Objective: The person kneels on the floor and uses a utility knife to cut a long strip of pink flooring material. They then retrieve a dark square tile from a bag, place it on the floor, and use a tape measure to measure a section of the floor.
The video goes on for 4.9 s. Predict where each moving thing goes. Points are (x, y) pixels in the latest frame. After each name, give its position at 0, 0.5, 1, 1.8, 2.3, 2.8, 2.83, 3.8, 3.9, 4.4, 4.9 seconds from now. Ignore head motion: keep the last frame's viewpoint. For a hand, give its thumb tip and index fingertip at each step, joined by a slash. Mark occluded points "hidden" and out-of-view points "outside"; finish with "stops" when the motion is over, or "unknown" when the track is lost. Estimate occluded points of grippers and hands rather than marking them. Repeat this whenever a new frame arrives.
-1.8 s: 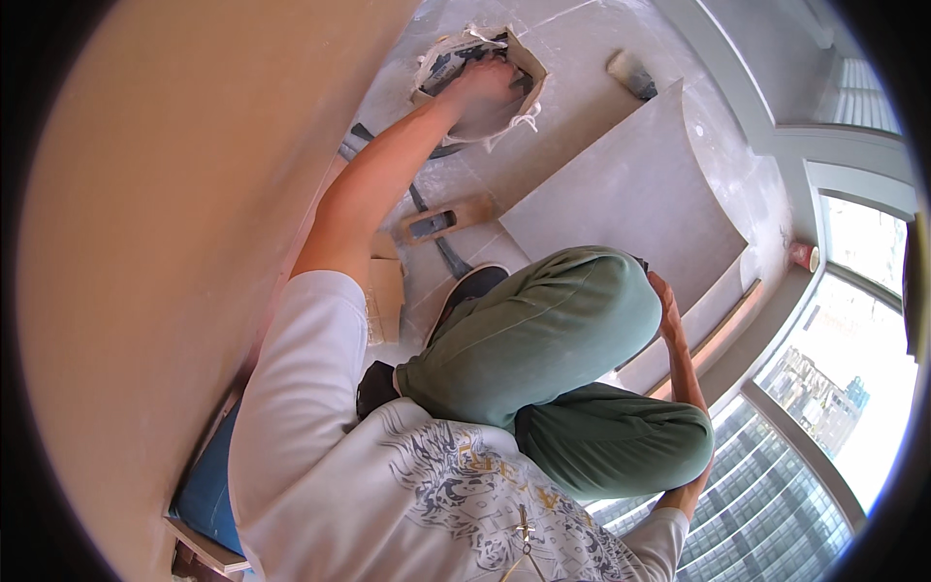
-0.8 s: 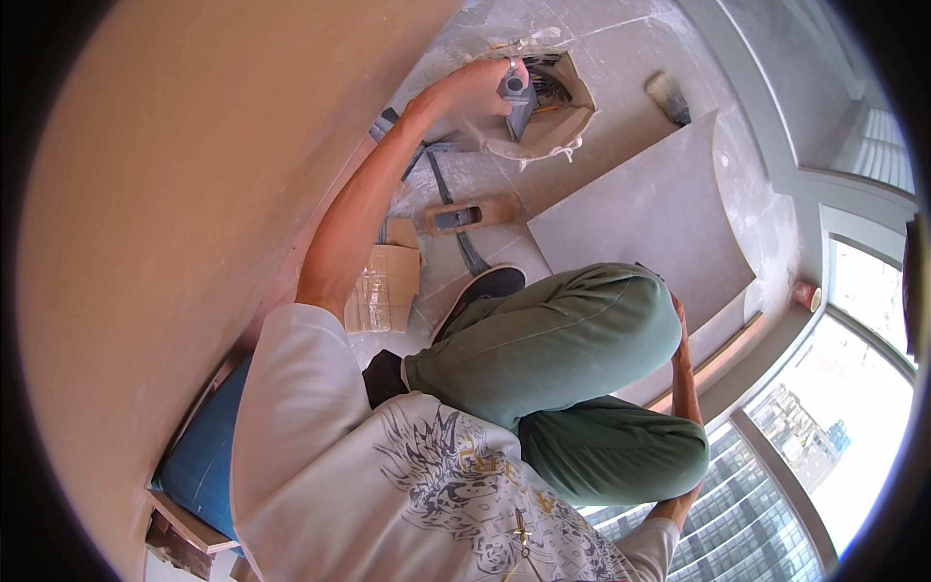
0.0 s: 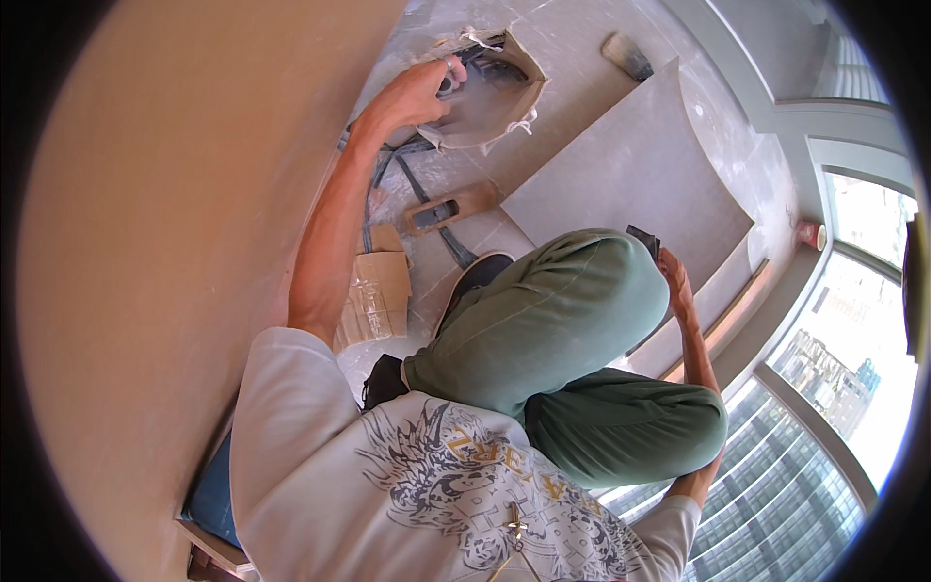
beige canvas tool bag: (483, 92) (482, 95) (484, 87) (490, 101) (482, 103) (487, 103) (495, 103) (479, 111) (485, 112) stops
putty knife with gray handle: (447, 84) hidden hidden (448, 118) (446, 104) (450, 101) (456, 101) (428, 96) (434, 96) (429, 108) (427, 108)
left hand: (444, 104)/(459, 78) (458, 125)/(482, 105) (463, 129)/(487, 107) (449, 132)/(462, 105) (443, 124)/(455, 94) (448, 117)/(462, 85) (452, 118)/(465, 86) (428, 115)/(440, 82) (431, 113)/(444, 81) (434, 121)/(445, 89) (434, 120)/(443, 89)
right hand: (649, 260)/(660, 267) (648, 261)/(655, 267) (651, 267)/(656, 255) (503, 88)/(510, 79) (534, 72)/(524, 48) (500, 79)/(498, 67) (500, 83)/(497, 70) (478, 112)/(477, 108) (482, 107)/(476, 106) (489, 103)/(488, 99) (486, 106)/(480, 107)

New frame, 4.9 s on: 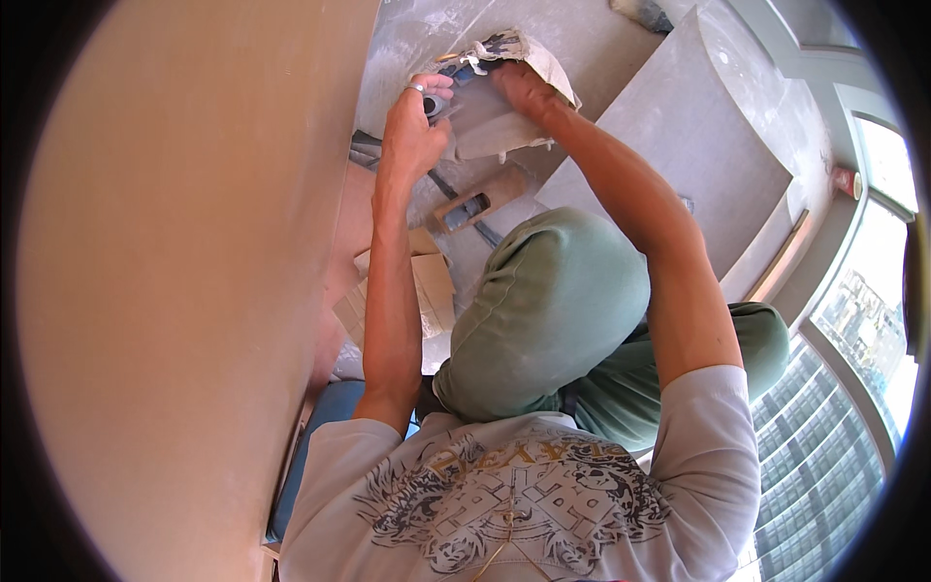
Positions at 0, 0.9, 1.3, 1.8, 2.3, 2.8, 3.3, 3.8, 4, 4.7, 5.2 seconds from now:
beige canvas tool bag: (498, 95) (485, 73) (491, 64) (505, 59) stops
putty knife with gray handle: (432, 106) (484, 55) (514, 40) hidden hidden hidden hidden hidden hidden hidden hidden
dark square of sandpaper: (685, 205) (685, 205) (685, 205) (685, 205) (685, 205) (685, 205) (696, 215) (501, 19) hidden hidden hidden
flat metal blade: hidden (540, 44) (667, 66) (733, 164) (743, 200) (754, 237) (764, 255) (786, 237) (781, 238) (811, 231) (790, 176)
large gray-brown laminate sheet: (681, 140) (681, 140) (681, 140) (681, 140) (681, 140) (681, 140) (681, 140) (681, 140) (681, 140) (688, 168) (691, 171)
left hand: (442, 118)/(444, 82) (481, 79)/(486, 42) (528, 51)/(524, 17) (725, 172)/(721, 152) (739, 197)/(752, 206) (647, 205)/(660, 167) (665, 195)/(663, 171) outside outside (769, 158)/(770, 151) (772, 161)/(770, 154)
right hand: (495, 83)/(489, 84) (540, 34)/(536, 38) (678, 54)/(668, 61) (756, 176)/(739, 169) (749, 212)/(725, 206) (748, 242)/(740, 240) (750, 255)/(743, 253) (780, 242)/(776, 237) (777, 244)/(774, 242) (812, 241)/(806, 242) (791, 178)/(787, 181)

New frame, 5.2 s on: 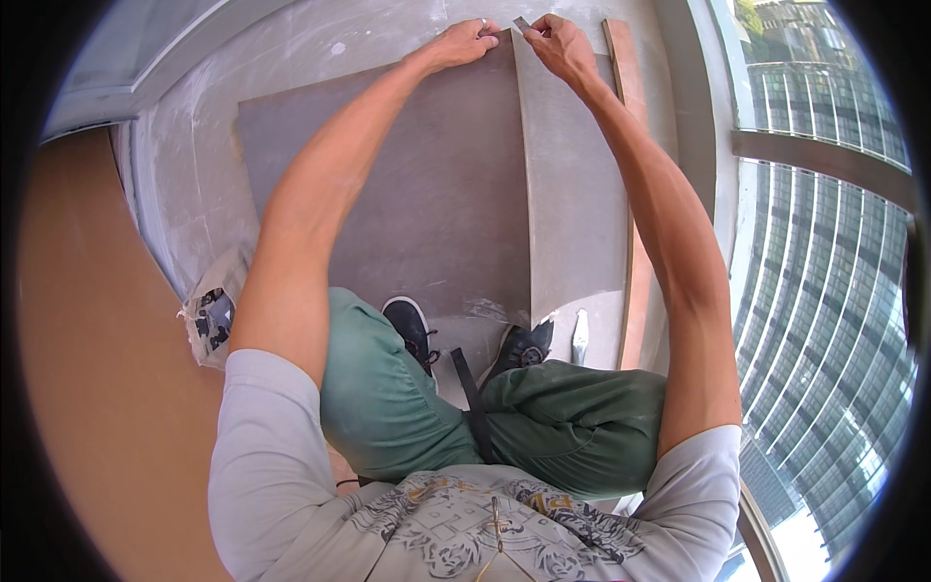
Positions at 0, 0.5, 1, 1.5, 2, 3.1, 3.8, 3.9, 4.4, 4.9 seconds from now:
flat metal blade: (525, 28) (518, 26) (522, 26) (525, 28) (523, 31) (526, 30) (549, 56) (539, 57) (553, 162) hidden
large gray-brown laminate sheet: (407, 182) (403, 185) (408, 188) (414, 189) (409, 194) (411, 192) (419, 198) (407, 198) (412, 186) (424, 187)
right hand: (524, 30)/(533, 34) (517, 28)/(530, 33) (520, 25)/(532, 37) (524, 29)/(537, 38) (525, 32)/(535, 36) (527, 32)/(539, 32) (549, 58)/(554, 58) (543, 60)/(548, 61) (538, 158)/(553, 157) (543, 295)/(550, 292)

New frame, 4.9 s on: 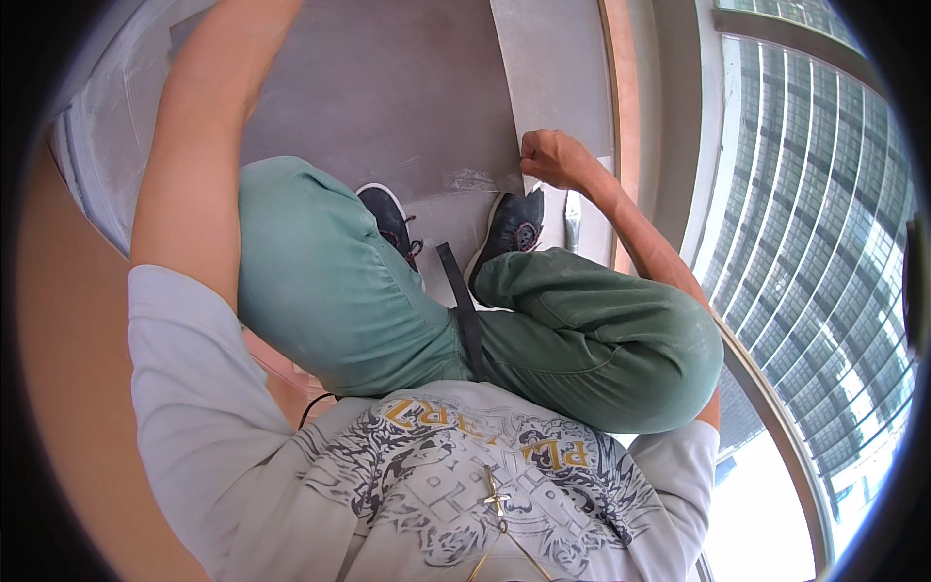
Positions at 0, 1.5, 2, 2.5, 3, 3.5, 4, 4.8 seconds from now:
flat metal blade: hidden (454, 24) (376, 39) (359, 41) (345, 44) outside (343, 24) (331, 62)
large gray-brown laminate sheet: (371, 80) (353, 66) stops
narrow gray-brown laminate sheet: (556, 76) (556, 76) (535, 41) (703, 59) (684, 80) (686, 64) (697, 64) (697, 64)
left hand: outside (444, 13)/(428, 8) (363, 29)/(364, 29) (344, 29)/(345, 30) (354, 38)/(355, 40) (327, 9)/(325, 12) (236, 284)/(231, 260) (265, 82)/(273, 56)
right hand: (524, 160)/(531, 158) (588, 145)/(602, 142) (573, 92)/(592, 85) (720, 120)/(720, 121) (736, 141)/(738, 139) (743, 95)/(761, 90) outside (508, 335)/(514, 328)

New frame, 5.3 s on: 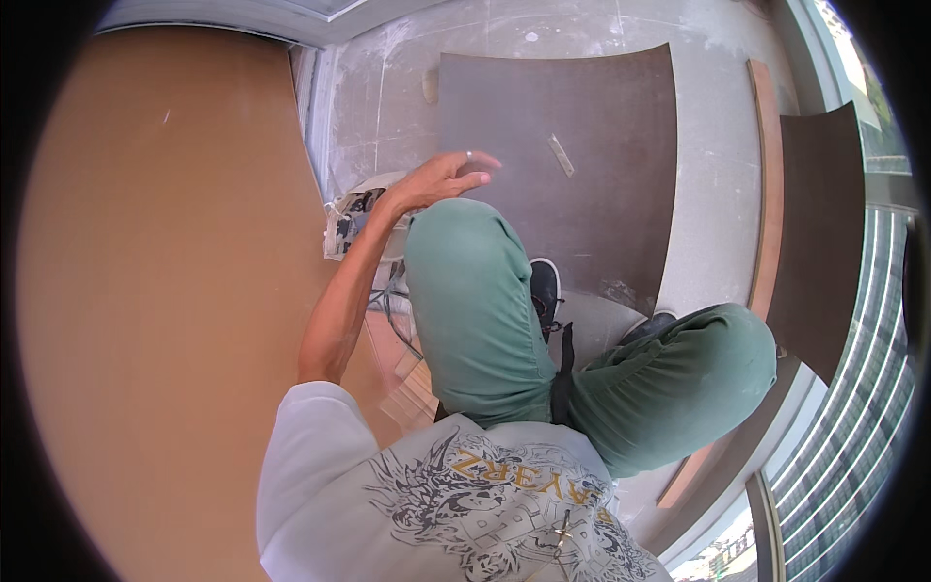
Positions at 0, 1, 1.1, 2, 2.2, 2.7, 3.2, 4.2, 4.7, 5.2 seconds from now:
yellow and black tape measure: hidden hidden hidden hidden hidden hidden hidden hidden (128, 48) (189, 15)
left hand: (488, 176)/(494, 167) (586, 151)/(593, 148) (587, 157)/(596, 154) unknown
right hand: (653, 406)/(662, 405) (620, 486)/(633, 484) (669, 478)/(684, 474) unknown

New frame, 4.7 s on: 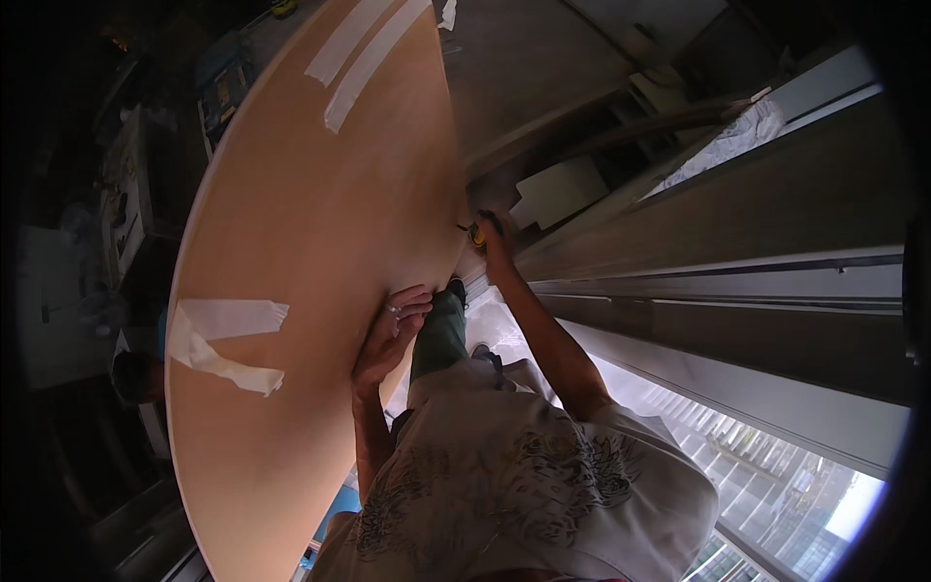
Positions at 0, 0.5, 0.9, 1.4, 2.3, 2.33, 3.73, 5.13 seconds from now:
yellow and black tape measure: (483, 231) (508, 191) (524, 203) (526, 198) (568, 121) (568, 121) outside outside
left hand: (417, 314)/(420, 288) (416, 305)/(416, 283) (429, 246)/(433, 233) (409, 173)/(413, 163) (432, 251)/(429, 262) (433, 251)/(431, 263) (407, 144)/(410, 164) outside
right hand: (476, 217)/(479, 213) (487, 183)/(495, 183) (513, 192)/(523, 196) (519, 190)/(530, 199) (556, 108)/(561, 114) (558, 108)/(562, 114) (411, 3)/(416, 7) outside

